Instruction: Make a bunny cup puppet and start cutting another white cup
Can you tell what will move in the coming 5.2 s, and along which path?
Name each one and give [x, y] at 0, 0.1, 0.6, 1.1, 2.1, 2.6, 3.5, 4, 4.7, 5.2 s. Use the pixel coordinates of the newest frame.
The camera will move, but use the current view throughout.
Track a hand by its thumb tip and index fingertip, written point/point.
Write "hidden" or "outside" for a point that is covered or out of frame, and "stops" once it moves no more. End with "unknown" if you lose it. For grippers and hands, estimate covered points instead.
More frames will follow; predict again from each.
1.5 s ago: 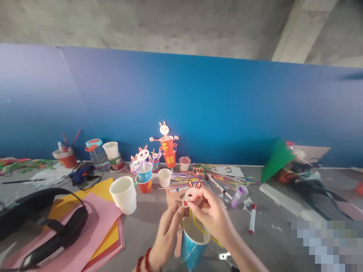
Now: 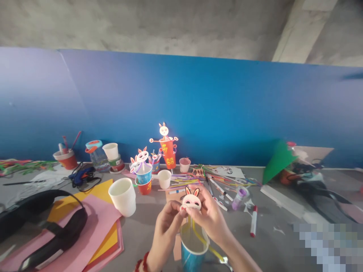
blue cup bunny puppet: [193, 240] [194, 240] [193, 239] [191, 240] [189, 241] [192, 236] [200, 228] [189, 223] [166, 231] [158, 229]
left hand: [186, 210]/[184, 215] [185, 210]/[184, 215] [185, 209]/[183, 214] [183, 210]/[183, 215] [184, 211]/[182, 215] [190, 233]/[194, 210] [195, 231]/[201, 212] [197, 237]/[191, 204] [169, 216]/[171, 214] [159, 215]/[155, 204]
right hand: [188, 208]/[190, 188] [188, 207]/[190, 188] [188, 206]/[189, 193] [187, 209]/[188, 195] [187, 208]/[188, 195] [193, 204]/[195, 190] [212, 216]/[202, 201] [213, 212]/[207, 195] [235, 208]/[231, 206] [205, 202]/[202, 201]

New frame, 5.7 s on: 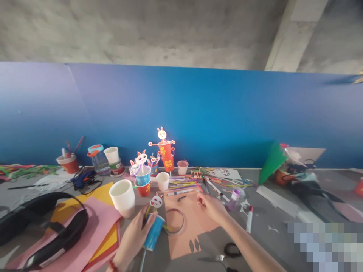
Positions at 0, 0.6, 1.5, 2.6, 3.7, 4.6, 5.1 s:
blue cup bunny puppet: [154, 227] [170, 200] stops
thin tape roll: [174, 221] [176, 220] [184, 215] [184, 217] [189, 205] stops
round paper paw with red heart: [200, 201] [198, 222] [192, 221] [189, 221] [199, 219] [198, 217] [197, 214]
left hand: [154, 212]/[153, 205] [172, 232]/[176, 232] [186, 224]/[186, 231] [180, 222]/[184, 230] [188, 211]/[192, 218] [189, 215]/[194, 220] [189, 214]/[194, 222]
right hand: [202, 204]/[198, 203] [206, 222]/[198, 225] [191, 223]/[190, 223] [191, 225]/[192, 231] [204, 220]/[201, 221] [202, 219]/[200, 222] [199, 211]/[200, 216]

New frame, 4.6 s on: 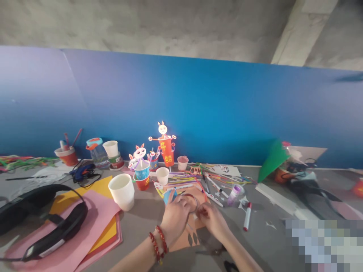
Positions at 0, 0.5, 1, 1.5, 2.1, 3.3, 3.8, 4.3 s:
round paper paw with red heart: [196, 212] [195, 210] [193, 207] [194, 206] [192, 206] [193, 206] [193, 207] [188, 207]
right hand: [201, 214]/[198, 217] [198, 206]/[199, 211] [196, 202]/[197, 207] [198, 200]/[200, 205] [193, 202]/[196, 207] [193, 204]/[196, 208] [192, 205]/[193, 196] [190, 205]/[193, 211]

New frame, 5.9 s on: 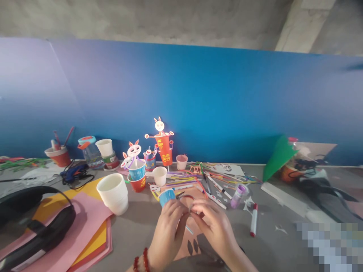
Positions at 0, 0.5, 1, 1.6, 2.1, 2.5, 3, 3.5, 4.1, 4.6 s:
left hand: [187, 214]/[192, 217] [187, 215]/[191, 220] [186, 214]/[189, 222] [184, 216]/[187, 224] [185, 215]/[189, 223] [186, 216]/[188, 224] [186, 218]/[190, 224] [186, 220]/[191, 225] [187, 220]/[192, 226] [183, 211]/[183, 219]
right hand: [195, 211]/[191, 214] [196, 213]/[190, 217] [195, 214]/[189, 217] [196, 214]/[190, 218] [195, 215]/[189, 219] [195, 215]/[188, 218] [195, 214]/[190, 219] [195, 214]/[191, 221] [196, 215]/[194, 223] [208, 204]/[206, 206]

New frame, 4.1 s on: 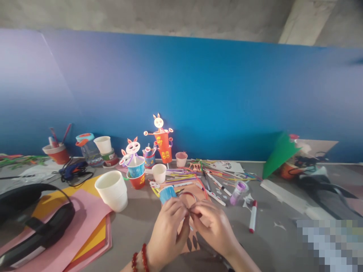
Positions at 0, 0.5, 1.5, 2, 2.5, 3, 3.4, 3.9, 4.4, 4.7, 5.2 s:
blue cup bunny puppet: [167, 193] [167, 193] [167, 193] [167, 193] [167, 193] [167, 193] [167, 193] [169, 200] [193, 222] [198, 222] [193, 220]
round paper paw with red heart: [189, 211] [189, 209] [190, 212] [190, 209] [190, 213] [188, 208] [192, 205] [193, 205] [204, 205] [209, 212] [218, 212]
left hand: [186, 218]/[191, 223] [182, 209]/[182, 216] [187, 208]/[185, 216] [187, 209]/[188, 212] [183, 212]/[187, 216] [185, 204]/[182, 211] [177, 201]/[177, 200] [168, 198]/[168, 186] [177, 219]/[190, 214] [180, 222]/[193, 220] [187, 227]/[178, 185]
right hand: [195, 212]/[193, 220] [207, 201]/[205, 203] [190, 212]/[196, 218] [194, 207]/[194, 214] [196, 215]/[194, 220] [191, 208]/[194, 214] [195, 202]/[198, 210] [196, 202]/[198, 208] [210, 204]/[210, 209] [213, 209]/[213, 212] [218, 207]/[217, 212]

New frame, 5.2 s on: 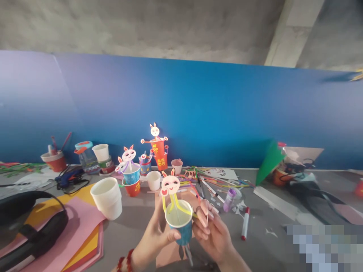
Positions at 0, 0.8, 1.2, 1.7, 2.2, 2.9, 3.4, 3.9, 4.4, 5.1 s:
blue cup bunny puppet: [179, 220] [173, 226] [175, 232] [177, 232] [178, 229] [179, 229] stops
round paper paw with red heart: [207, 217] [206, 220] [204, 212] [197, 213] [196, 209] [194, 210] stops
left hand: [177, 231]/[171, 192] [176, 238]/[172, 204] [179, 247]/[177, 209] [183, 257]/[181, 209] [183, 263]/[186, 213] [186, 262]/[190, 217] [186, 265]/[188, 216] [187, 265]/[189, 220] [186, 265]/[188, 216] [185, 264]/[186, 214]
right hand: [207, 211]/[207, 217] [206, 212]/[207, 218] [205, 210]/[206, 215] [200, 209]/[202, 214] [199, 205]/[203, 214] [197, 204]/[200, 213] stops

